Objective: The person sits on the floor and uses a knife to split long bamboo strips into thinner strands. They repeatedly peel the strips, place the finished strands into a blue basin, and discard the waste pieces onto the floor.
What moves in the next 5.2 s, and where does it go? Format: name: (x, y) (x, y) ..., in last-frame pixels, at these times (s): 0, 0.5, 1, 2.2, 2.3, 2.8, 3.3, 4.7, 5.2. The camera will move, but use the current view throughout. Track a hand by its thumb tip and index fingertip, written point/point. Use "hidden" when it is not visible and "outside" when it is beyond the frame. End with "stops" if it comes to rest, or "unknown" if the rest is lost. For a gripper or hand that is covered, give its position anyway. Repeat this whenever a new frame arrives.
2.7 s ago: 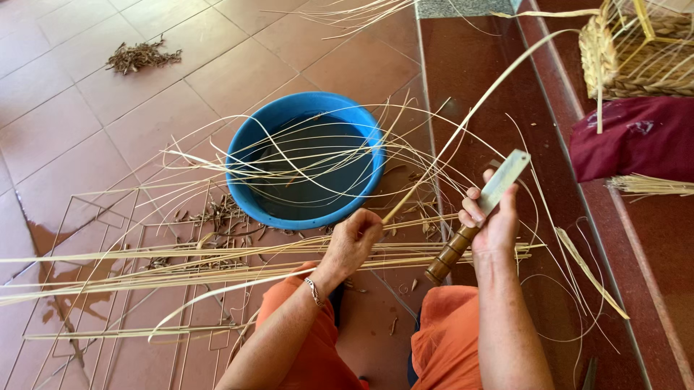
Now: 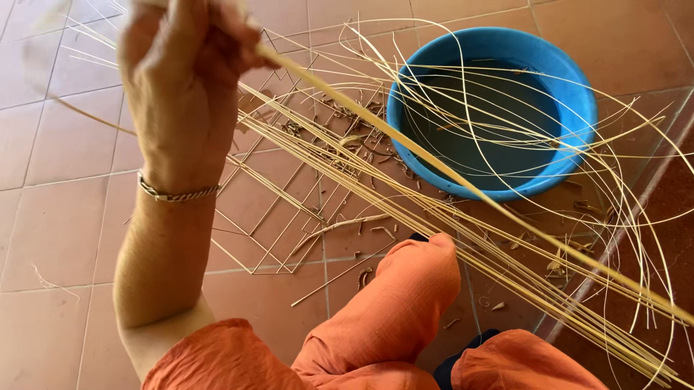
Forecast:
long bamboo strip: (466, 184) (548, 136) (545, 144) (448, 116) hidden hidden hidden hidden hidden
long bamboo strip: hidden hidden hidden hidden hidden hidden (675, 314) (661, 298) (660, 275)
bundle of long bamboo strips: (401, 211) (401, 211) (401, 211) (401, 211) (401, 211) (401, 211) (401, 211) (448, 239) (413, 242)
left hand: outside/(215, 25) outside (450, 64)/(450, 62) (482, 146)/(488, 133) (487, 165)/(499, 147) (525, 286)/(539, 285) (643, 249)/(683, 258) (496, 267)/(507, 270) (481, 313)/(510, 301)

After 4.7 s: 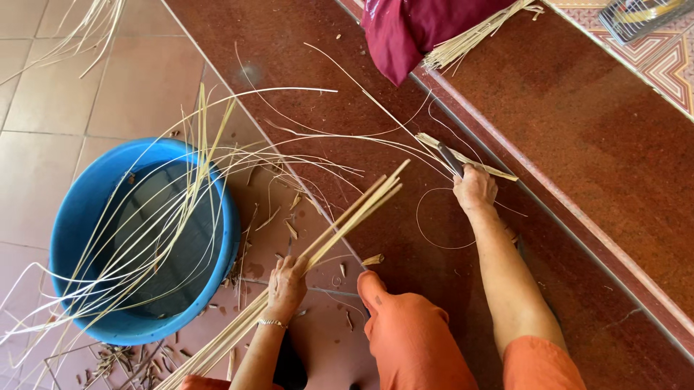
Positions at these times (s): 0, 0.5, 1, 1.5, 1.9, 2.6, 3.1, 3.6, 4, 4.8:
wooden-handled knife: (471, 184) (458, 186) (510, 231) hidden hidden hidden hidden (270, 162) (283, 150) (443, 164)
long bamboo strip: (363, 138) (344, 132) (352, 145) (326, 188) (301, 192) (143, 261) (19, 199) (145, 247) (134, 255) hidden
bundle of long bamboo strips: (271, 298) (266, 335) (217, 381) stops
left hand: (303, 269)/(307, 260) (333, 308)/(328, 277) (306, 219)/(313, 204) (299, 206)/(318, 209) (238, 228)/(259, 212) outside outside (65, 327)/(59, 326) (151, 286)/(135, 267) (250, 304)/(251, 292)
right hand: (454, 179)/(463, 171) (439, 174)/(442, 171) (486, 235)/(479, 226) (496, 298)/(498, 294) outside outside (275, 177)/(278, 181) (246, 159)/(255, 162) (256, 152)/(262, 153) (410, 158)/(412, 157)

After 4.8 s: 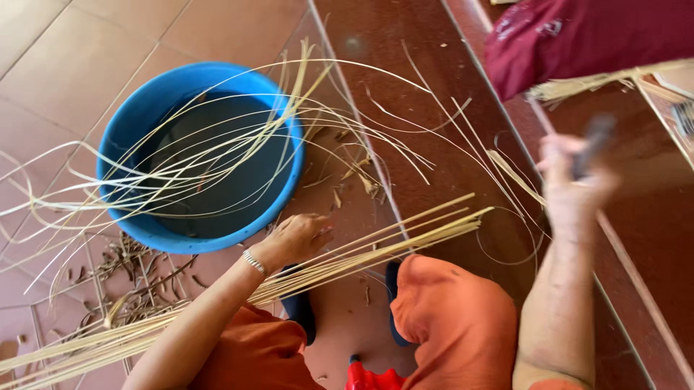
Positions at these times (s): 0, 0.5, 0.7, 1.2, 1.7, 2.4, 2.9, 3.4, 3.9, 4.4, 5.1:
wooden-handled knife: (586, 160) (532, 205) (525, 213) (529, 197) (560, 227) (568, 260) (570, 266) (612, 300) (548, 306) (634, 304) (621, 314)
bundle of long bamboo strips: (249, 298) (298, 259) (301, 259) (306, 259) (300, 268) (296, 271) (226, 308) stops
thin pale bamboo strip: (418, 128) (418, 128) (418, 128) (446, 128) (460, 133) (466, 140) (472, 147) (415, 186) (387, 191) (326, 152) (326, 194)
short curved bamboo sliver: hidden (445, 99) (445, 99) (457, 97) (467, 113) (497, 120) (466, 94) (519, 238) (501, 254) (670, 214) (657, 214)
left hand: (331, 237)/(332, 227) (348, 262)/(353, 244) (357, 257)/(360, 239) (361, 254)/(364, 239) (375, 266)/(379, 247) (386, 265)/(387, 250) (444, 246)/(466, 227) (494, 225)/(499, 225) (462, 242)/(470, 239) (411, 209)/(411, 188) (413, 240)/(424, 235)
right hand: (551, 147)/(552, 147) (523, 191)/(524, 193) (508, 193)/(514, 189) (513, 189)/(516, 191) (543, 221)/(546, 220) (552, 250)/(551, 247) (557, 254)/(555, 255) (572, 284)/(582, 267) (519, 273)/(523, 273) (630, 271)/(630, 274) (667, 282)/(600, 257)

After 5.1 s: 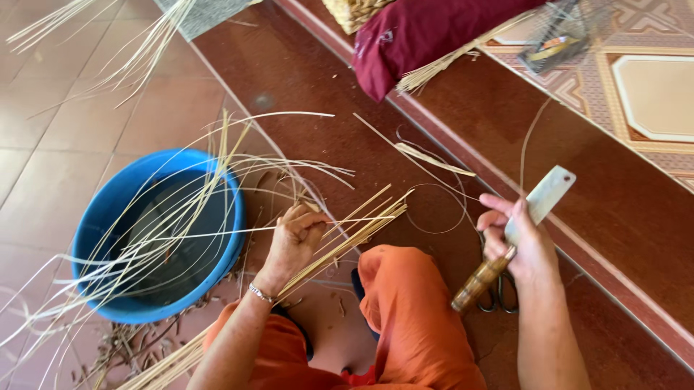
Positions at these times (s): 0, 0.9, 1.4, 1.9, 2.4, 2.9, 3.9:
wooden-handled knife: (512, 238) (356, 249) (344, 261) stops
thin pale bamboo strip: (282, 226) (230, 244) (232, 241) (235, 238) (238, 239) (246, 240) (248, 254)
left hand: (324, 226)/(330, 220) (295, 228)/(293, 230) (313, 239)/(310, 237) (314, 241)/(312, 238) (316, 243)/(313, 241) (320, 243)/(321, 243) (318, 251)/(317, 248)
right hand: (526, 199)/(484, 199) (358, 235)/(336, 214) (355, 246)/(321, 235) (358, 244)/(321, 238) (358, 251)/(325, 239) (356, 250)/(320, 240) (356, 247)/(320, 244)

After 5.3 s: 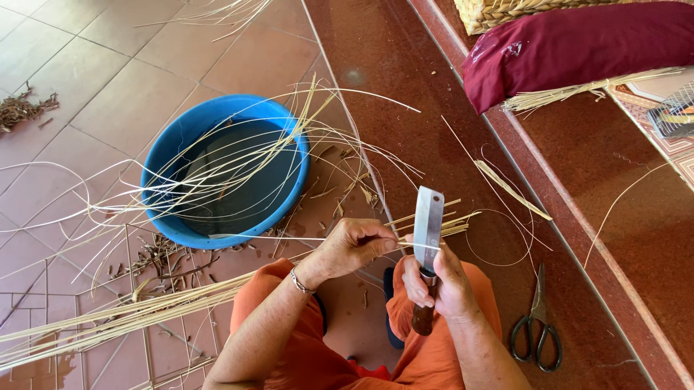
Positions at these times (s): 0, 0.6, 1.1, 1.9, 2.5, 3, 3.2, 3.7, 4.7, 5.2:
wooden-handled knife: (426, 260) (443, 260) (425, 266) (419, 262) (419, 262) (427, 258) (421, 262) (416, 263) (422, 260) (403, 299)
thin pale bamboo strip: (323, 239) (331, 232) (338, 238) (342, 243) (348, 243) (353, 241) (359, 241) (366, 241) (385, 236) (375, 280)
thin split bamboo strand: hidden hidden hidden hidden hidden hidden hidden (454, 232) (467, 231) (460, 334)
left hand: (395, 247)/(396, 243) (388, 238)/(390, 234) (396, 240)/(396, 239) (400, 241)/(395, 241) (398, 237)/(389, 239) (390, 239)/(387, 237) (396, 240)/(392, 238) (393, 243)/(389, 240) (394, 241)/(392, 240) (375, 282)/(375, 282)
right hand: (444, 253)/(408, 236) (465, 246)/(420, 225) (441, 246)/(400, 237) (436, 249)/(402, 252) (434, 245)/(398, 235) (445, 243)/(402, 236) (436, 243)/(405, 248) (430, 246)/(396, 236) (435, 244)/(400, 235) (414, 311)/(389, 286)

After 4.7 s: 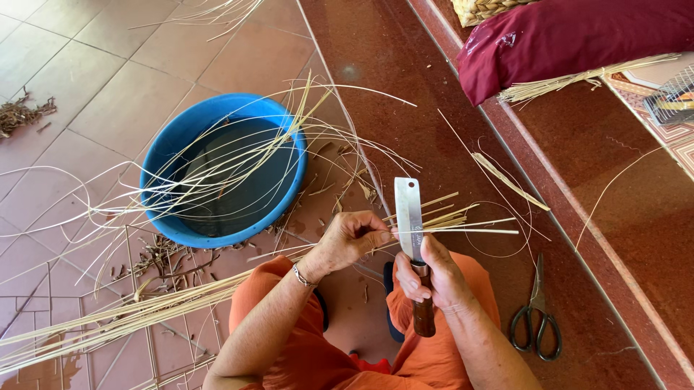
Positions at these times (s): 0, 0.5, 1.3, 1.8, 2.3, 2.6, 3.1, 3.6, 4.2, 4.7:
wooden-handled knife: (416, 256) (398, 295) (427, 309) (449, 271) (453, 243) (456, 237) (468, 232) (481, 229) (445, 243) (454, 238)
thin pale bamboo strip: (380, 233) (368, 277) (382, 283) (384, 259) (383, 250) (382, 247) (384, 248) (368, 260) (427, 150) hidden
thin split bamboo strand: (461, 225) (455, 328) (497, 331) (478, 243) (470, 211) (467, 203) (469, 199) (474, 196) (451, 214) (470, 215)
left hand: (389, 238)/(387, 237) (368, 279)/(368, 279) (382, 284)/(380, 279) (381, 260)/(375, 256) (379, 249)/(374, 246) (375, 245)/(372, 241) (376, 242)/(372, 238) (349, 254)/(342, 251) (358, 214)/(360, 214) (368, 223)/(373, 219)
right hand: (430, 239)/(394, 231) (409, 307)/(383, 282) (442, 321)/(397, 295) (470, 262)/(426, 252) (473, 223)/(434, 214) (478, 215)/(440, 205) (492, 206)/(459, 196) (509, 205)/(479, 195) (466, 228)/(428, 210) (476, 220)/(440, 197)

